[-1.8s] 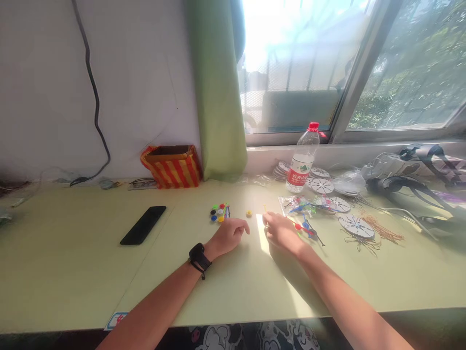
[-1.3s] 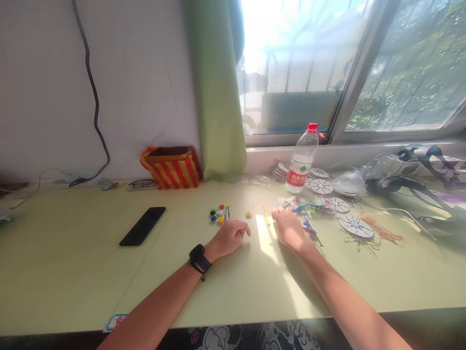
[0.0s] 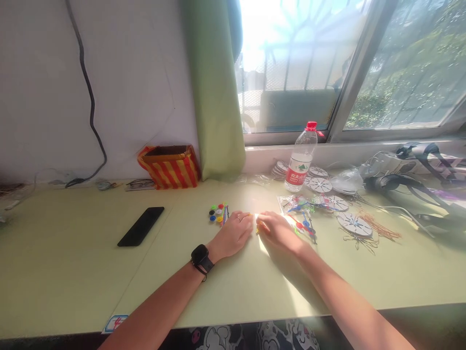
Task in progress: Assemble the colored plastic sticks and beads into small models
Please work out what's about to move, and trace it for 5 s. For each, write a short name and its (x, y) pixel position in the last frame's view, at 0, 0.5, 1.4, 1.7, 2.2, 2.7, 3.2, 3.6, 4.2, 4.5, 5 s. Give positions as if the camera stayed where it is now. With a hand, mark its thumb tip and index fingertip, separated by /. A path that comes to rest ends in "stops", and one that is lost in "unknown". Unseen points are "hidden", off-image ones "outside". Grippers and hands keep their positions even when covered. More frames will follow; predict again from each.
yellow bead: (249, 215) (247, 226) (245, 223) (246, 224) stops
right hand: (264, 225)/(260, 231) (265, 228)/(259, 230) (261, 224)/(255, 225) (258, 229)/(247, 228) (258, 228)/(247, 227) (258, 227)/(252, 225) stops

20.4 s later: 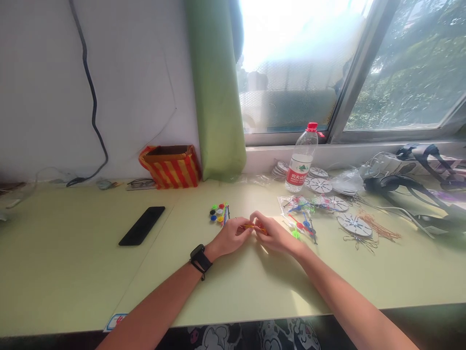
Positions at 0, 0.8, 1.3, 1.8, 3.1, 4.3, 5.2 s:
yellow bead: (249, 226) (247, 220) (247, 222) (249, 222) (249, 220) (253, 209) (257, 212)
yellow plastic stick: (257, 228) (252, 218) (247, 222) (247, 223) (244, 220) (257, 209) (251, 216)
left hand: (254, 229)/(258, 230) (254, 225)/(255, 220) (254, 226)/(256, 221) (255, 227)/(257, 223) (254, 227)/(254, 217) (246, 216)/(246, 208) (221, 212)/(224, 210)
right hand: (258, 233)/(253, 228) (258, 228)/(252, 222) (257, 228)/(251, 223) (258, 230)/(251, 225) (259, 225)/(255, 222) (265, 213)/(261, 210) (260, 222)/(257, 221)

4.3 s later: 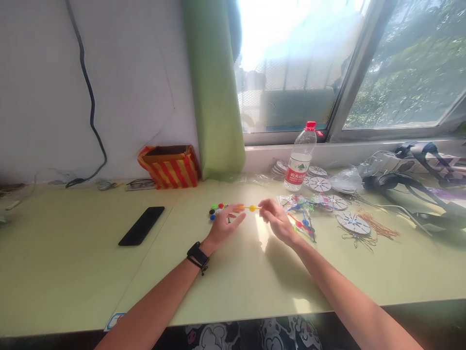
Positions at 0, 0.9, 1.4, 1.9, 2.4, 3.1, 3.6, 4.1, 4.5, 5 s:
white plastic stick: hidden hidden hidden hidden hidden (241, 215) (248, 224) (244, 227) stops
left hand: (245, 216)/(245, 207) (220, 211)/(224, 209) (253, 230)/(253, 229) (227, 214)/(226, 217) (222, 215)/(221, 217) (241, 216)/(242, 221) (251, 226)/(256, 227) (253, 228)/(253, 231) (250, 230)/(250, 229) (250, 229)/(250, 229)
right hand: (264, 212)/(260, 209) (259, 221)/(256, 220) (263, 214)/(262, 217) (263, 214)/(264, 219) (252, 231)/(257, 231) (254, 214)/(254, 216) (257, 225)/(258, 229) (257, 224)/(258, 228) (257, 224)/(254, 221) (256, 225)/(254, 222)

